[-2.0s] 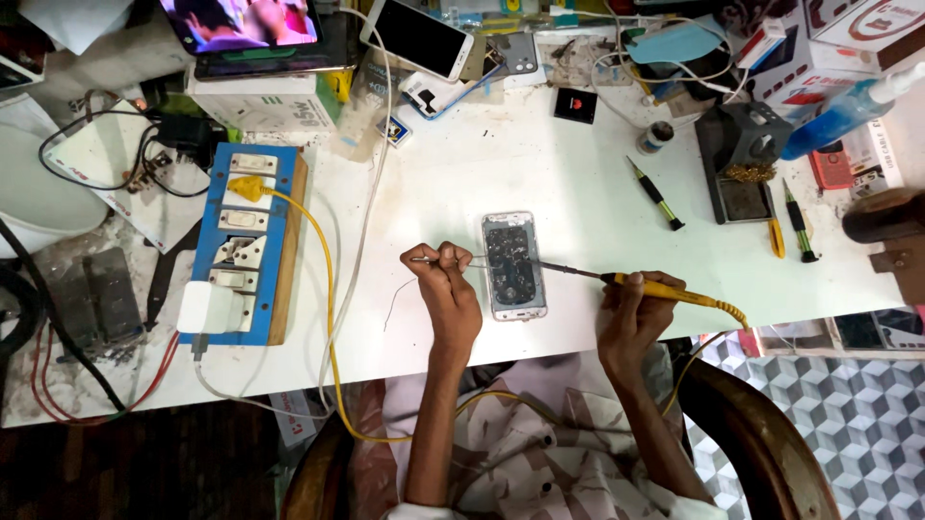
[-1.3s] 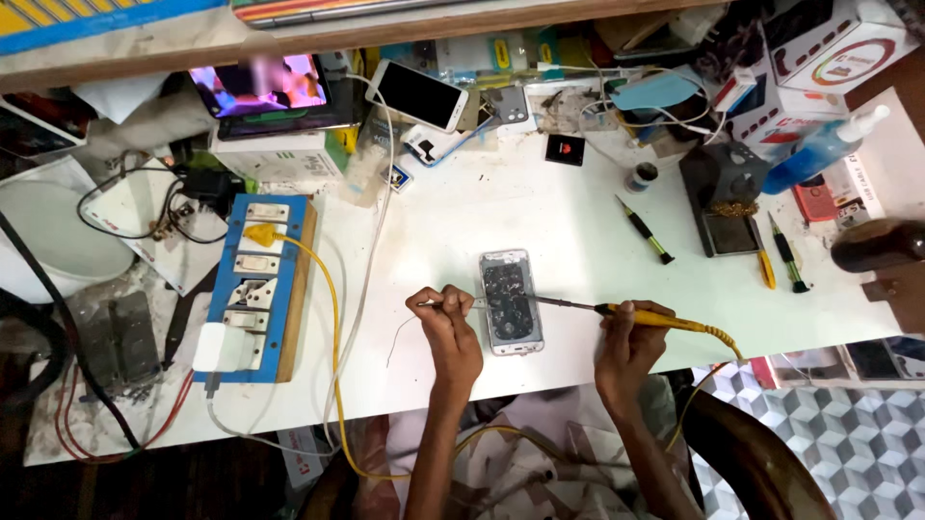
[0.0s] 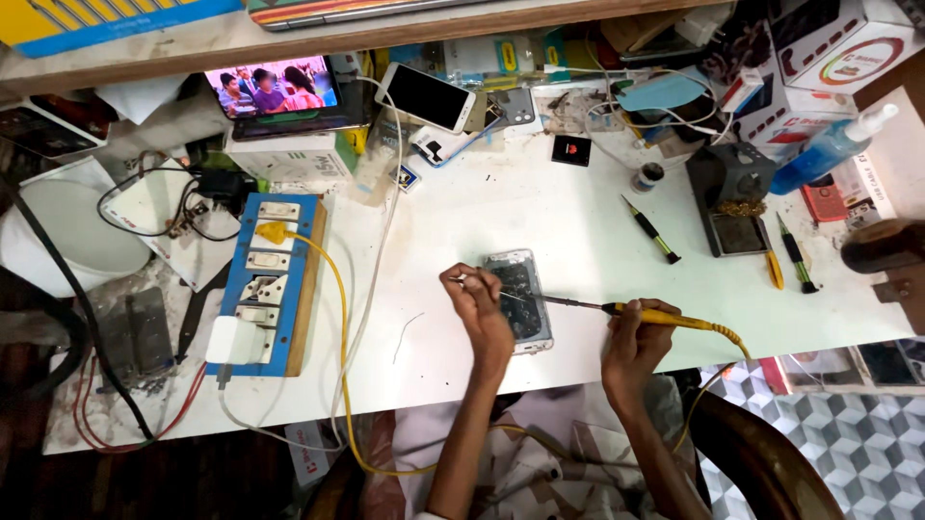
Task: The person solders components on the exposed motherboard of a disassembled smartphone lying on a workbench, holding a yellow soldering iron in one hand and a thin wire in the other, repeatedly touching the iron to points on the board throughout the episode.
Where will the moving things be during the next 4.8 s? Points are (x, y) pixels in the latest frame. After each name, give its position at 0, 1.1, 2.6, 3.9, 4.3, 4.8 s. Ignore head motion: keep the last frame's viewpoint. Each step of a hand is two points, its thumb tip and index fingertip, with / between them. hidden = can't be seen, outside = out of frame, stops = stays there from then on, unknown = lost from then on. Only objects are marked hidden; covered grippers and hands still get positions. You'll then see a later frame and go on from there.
thin wire-like metal tweezers: (486, 286) (475, 282) (478, 291) (467, 281) (466, 273) (468, 283)
left hand: (470, 274)/(477, 275) (458, 271)/(469, 274) (460, 285)/(472, 273) (450, 267)/(446, 251) (451, 264)/(444, 242) (456, 271)/(452, 256)

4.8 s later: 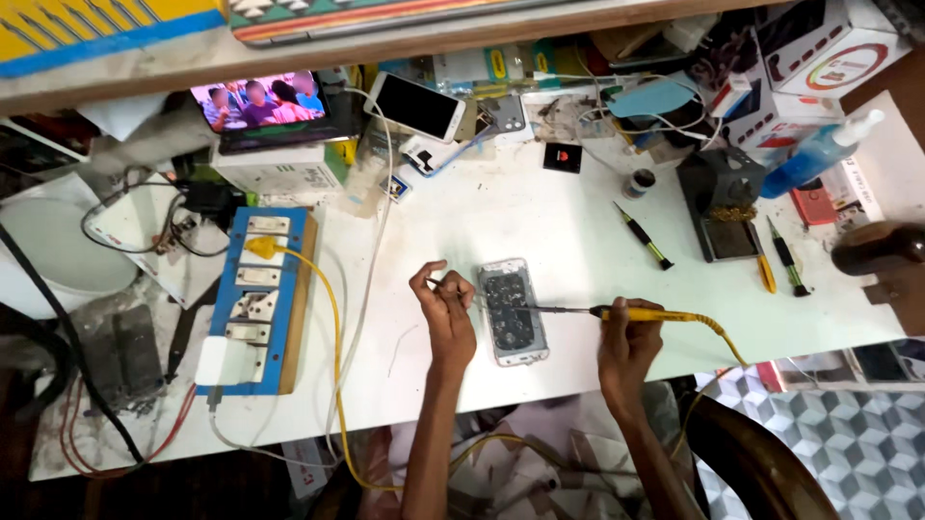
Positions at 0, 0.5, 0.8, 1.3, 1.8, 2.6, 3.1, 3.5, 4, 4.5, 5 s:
left hand: (450, 280)/(445, 265) (452, 278)/(448, 266) (451, 277)/(449, 267) (445, 278)/(444, 271) (444, 280)/(442, 272) (441, 279)/(424, 256) (446, 278)/(441, 265) stops
right hand: (620, 303)/(620, 307) (625, 289)/(625, 300) (630, 288)/(627, 299) (632, 289)/(628, 299) (628, 289)/(623, 297) (623, 288)/(619, 297) (624, 286)/(619, 294) (626, 286)/(622, 294) (634, 291)/(632, 296) (633, 291)/(632, 297) (627, 289)/(624, 295)

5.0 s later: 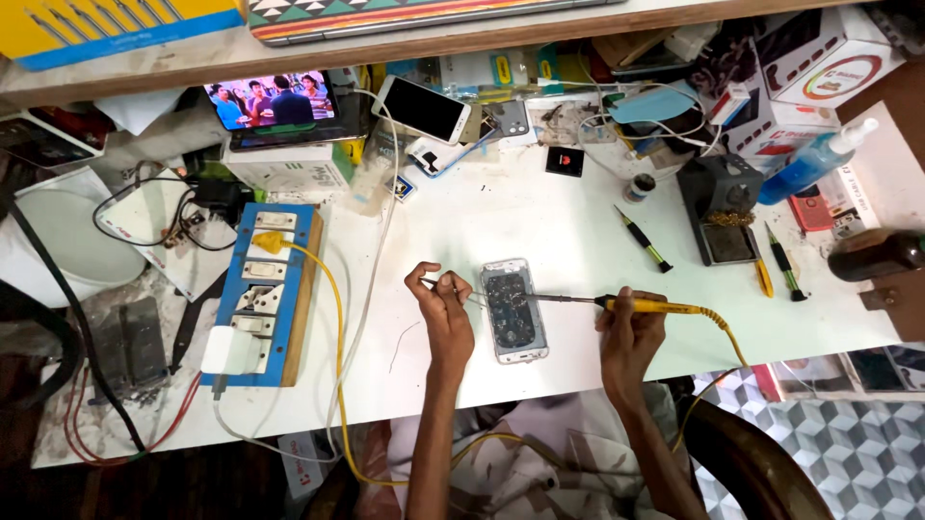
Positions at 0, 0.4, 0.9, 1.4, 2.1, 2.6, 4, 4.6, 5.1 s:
left hand: (444, 275)/(441, 268) (445, 273)/(443, 269) (446, 274)/(444, 270) (447, 276)/(445, 271) (446, 277)/(443, 273) (447, 273)/(443, 271) (442, 276)/(439, 274) (444, 280)/(439, 280) (452, 290)/(447, 295)

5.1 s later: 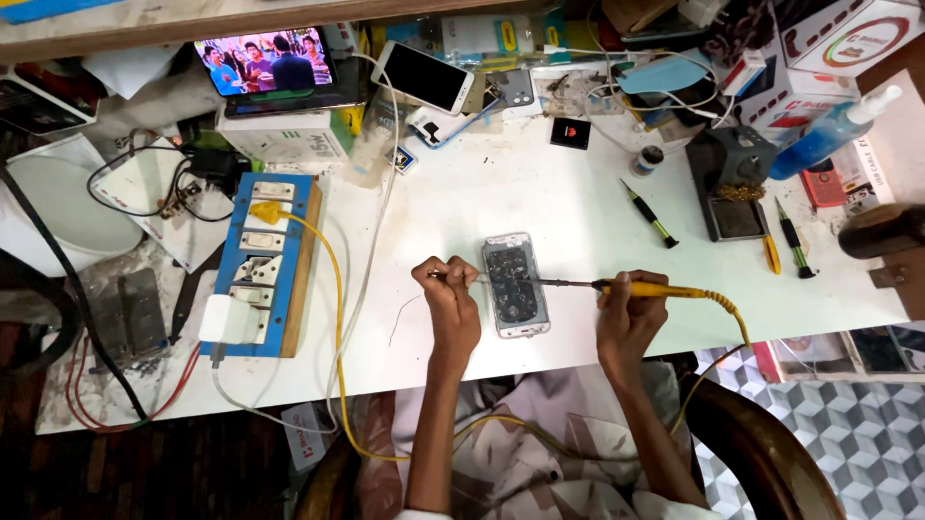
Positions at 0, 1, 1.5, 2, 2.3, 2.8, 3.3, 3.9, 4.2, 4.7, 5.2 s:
thin wire-like metal tweezers: (462, 279) (479, 264) (487, 271) (484, 267) (465, 269) (484, 250) (482, 271) (467, 276) (467, 274) (471, 268) (475, 271)
left hand: (452, 266)/(448, 271) (469, 247)/(466, 247) (470, 254)/(471, 253) (466, 250)/(467, 248) (436, 250)/(441, 249) (454, 228)/(459, 227) (470, 254)/(473, 239) (449, 261)/(454, 253) (450, 257)/(454, 251) (456, 253)/(459, 245) (463, 260)/(466, 256)

